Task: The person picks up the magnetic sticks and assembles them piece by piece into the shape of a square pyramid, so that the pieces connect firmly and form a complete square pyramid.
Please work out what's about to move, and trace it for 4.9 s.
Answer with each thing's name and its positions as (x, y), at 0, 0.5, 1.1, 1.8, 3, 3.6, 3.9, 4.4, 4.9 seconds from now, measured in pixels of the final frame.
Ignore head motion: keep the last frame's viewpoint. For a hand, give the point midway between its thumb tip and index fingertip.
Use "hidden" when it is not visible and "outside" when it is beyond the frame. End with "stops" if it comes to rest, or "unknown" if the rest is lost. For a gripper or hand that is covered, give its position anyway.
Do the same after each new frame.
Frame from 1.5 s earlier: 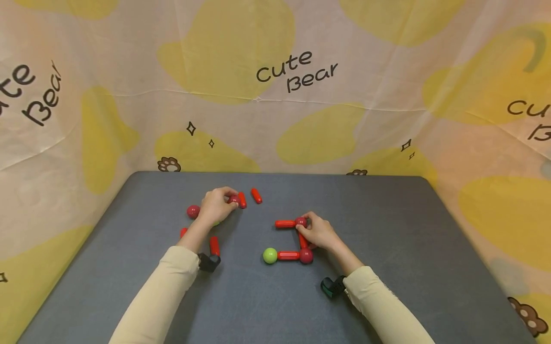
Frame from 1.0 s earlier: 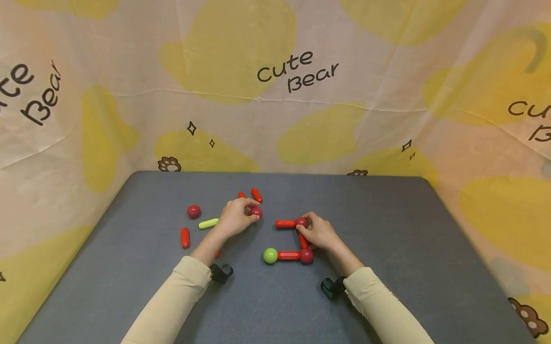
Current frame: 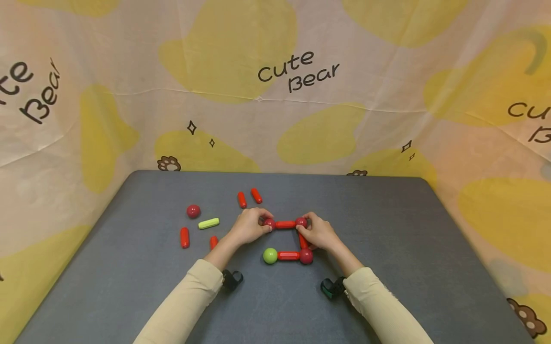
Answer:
red magnetic stick: (214, 243) (214, 243) (214, 243) (214, 243) (235, 237) (256, 238) (263, 238) (268, 239) (270, 238)
left hand: (269, 223) (268, 222) (235, 218) (214, 237) (233, 237) (255, 235) (262, 237) (265, 236) (266, 237)

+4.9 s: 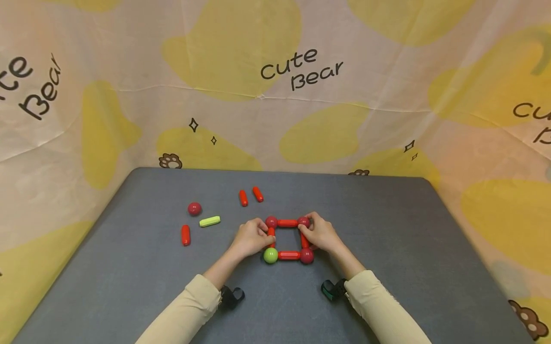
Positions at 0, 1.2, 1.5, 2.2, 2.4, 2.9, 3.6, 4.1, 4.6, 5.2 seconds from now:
green magnetic stick: (209, 221) (209, 221) (209, 221) (209, 221) (214, 219) (220, 222) (240, 224) (260, 233) (272, 244) (272, 244)
left hand: (268, 236) (253, 231) (229, 217) (215, 215) (214, 217) (217, 222) (239, 222) (260, 232) (271, 243) (268, 245)

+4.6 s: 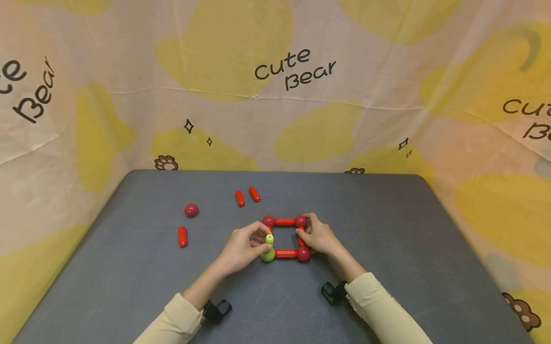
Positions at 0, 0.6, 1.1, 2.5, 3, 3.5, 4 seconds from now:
red magnetic ball: (269, 221) (269, 221) (269, 221) (261, 237) stops
red magnetic ball: (300, 222) (300, 222) (300, 222) (280, 213) stops
red magnetic ball: (303, 254) (303, 254) (303, 254) (307, 228) stops
green magnetic ball: (268, 255) (268, 255) (268, 255) (288, 260) stops
red magnetic stick: (284, 222) (284, 222) (284, 222) (271, 226) stops
red magnetic stick: (301, 241) (301, 241) (301, 241) (293, 223) stops
red magnetic stick: (286, 253) (286, 253) (286, 253) (298, 244) stops
red magnetic stick: (269, 230) (269, 230) (269, 230) (273, 248) stops
green magnetic stick: (269, 243) (268, 243) (269, 244) (288, 249) stops
left hand: (268, 242) (264, 243) (262, 222) (258, 237) (246, 230) (199, 220) (176, 225)
right hand: (297, 225) (300, 224) (298, 240) (299, 229) stops

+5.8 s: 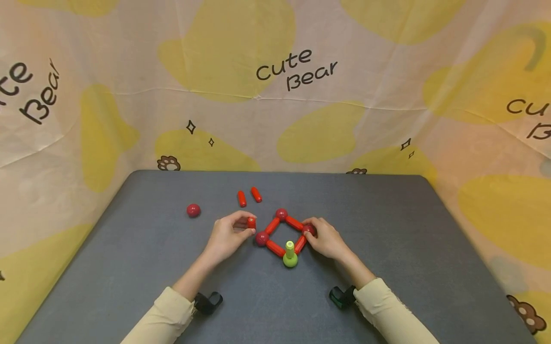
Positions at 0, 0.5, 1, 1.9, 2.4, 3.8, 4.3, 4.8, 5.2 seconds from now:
red magnetic ball: (262, 239) (262, 239) (262, 239) (262, 242) (267, 255) (282, 261) stops
red magnetic ball: (281, 215) (281, 215) (281, 215) (278, 214) (264, 221) (259, 233) stops
red magnetic ball: (309, 230) (309, 230) (309, 230) (307, 229) (296, 219) (284, 214) stops
green magnetic ball: (290, 261) (290, 261) (290, 261) (290, 259) (301, 251) (306, 236) stops
red magnetic stick: (272, 226) (272, 226) (272, 226) (271, 226) (266, 232) (270, 245) stops
red magnetic stick: (294, 224) (294, 224) (294, 224) (292, 221) (280, 220) (272, 224) stops
red magnetic stick: (300, 245) (300, 245) (300, 245) (300, 242) (297, 230) (294, 225) stops
red magnetic stick: (275, 248) (275, 248) (275, 248) (275, 248) (283, 253) (295, 247) stops
green magnetic stick: (290, 249) (290, 249) (290, 249) (291, 247) (302, 242) (307, 228) stops
red magnetic stick: (251, 226) (261, 229) (262, 230) (261, 231) (267, 245) (283, 249) stops
left hand: (251, 226) (262, 229) (262, 231) (259, 238) (262, 252) (245, 209) (235, 193) (241, 194) (239, 197)
right hand: (300, 230) (300, 230) (302, 228) (298, 250) (295, 240) (299, 233) stops

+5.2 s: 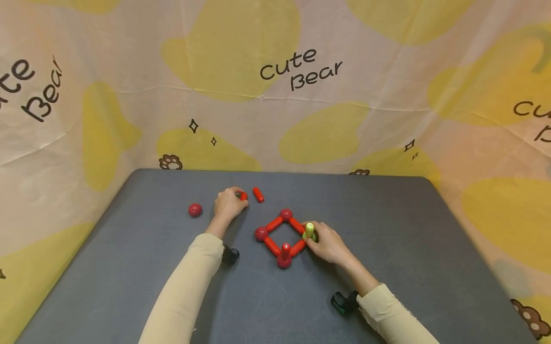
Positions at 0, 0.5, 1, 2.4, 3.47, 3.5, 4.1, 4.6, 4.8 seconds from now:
red magnetic ball: (284, 262) (284, 262) (284, 262) (284, 262) (296, 257) (296, 257) (306, 249) (310, 237) (311, 236)
red magnetic ball: (261, 234) (261, 234) (261, 234) (261, 234) (266, 245) (266, 245) (272, 257) (282, 262) (285, 262)
red magnetic ball: (286, 215) (286, 215) (286, 215) (286, 215) (276, 214) (275, 214) (266, 223) (262, 233) (263, 233)
green magnetic ball: (308, 237) (308, 237) (308, 237) (308, 237) (306, 225) (306, 225) (297, 218) (289, 216) (288, 215)
red magnetic stick: (272, 246) (272, 246) (272, 246) (272, 246) (280, 250) (280, 250) (289, 252) (297, 250) (298, 248)
red magnetic stick: (274, 225) (274, 225) (274, 225) (274, 225) (271, 228) (271, 228) (269, 234) (269, 240) (273, 245)
red magnetic stick: (296, 226) (296, 226) (296, 226) (296, 226) (291, 220) (291, 220) (282, 221) (276, 224) (276, 223)
red magnetic stick: (297, 248) (297, 248) (297, 248) (297, 248) (303, 236) (303, 236) (301, 231) (298, 227) (298, 226)
green magnetic stick: (309, 229) (309, 229) (309, 229) (309, 229) (307, 217) (307, 217) (299, 210) (290, 208) (290, 207)
red magnetic stick: (285, 250) (285, 250) (285, 250) (285, 250) (298, 246) (298, 245) (308, 240) (311, 231) (312, 229)
red magnetic stick: (244, 197) (249, 200) (254, 208) (261, 224) (263, 233) (263, 233) (271, 246) (282, 253) (285, 252)
left hand: (241, 197) (246, 200) (253, 210) (255, 227) (259, 241) (260, 241) (266, 254) (274, 260) (275, 260)
right hand: (301, 234) (300, 234) (301, 234) (312, 237) (303, 240) (302, 240) (299, 237) stops

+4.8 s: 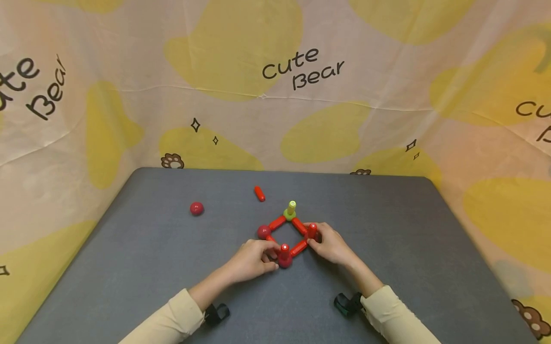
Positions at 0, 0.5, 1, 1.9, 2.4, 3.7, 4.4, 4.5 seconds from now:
red magnetic stick: (259, 193) (259, 193) (259, 193) (259, 190) (260, 192) (267, 209) (266, 224) (265, 224)
left hand: (276, 259) (261, 220) (257, 195) (258, 191) (257, 192) (266, 211) (265, 227) (265, 227)

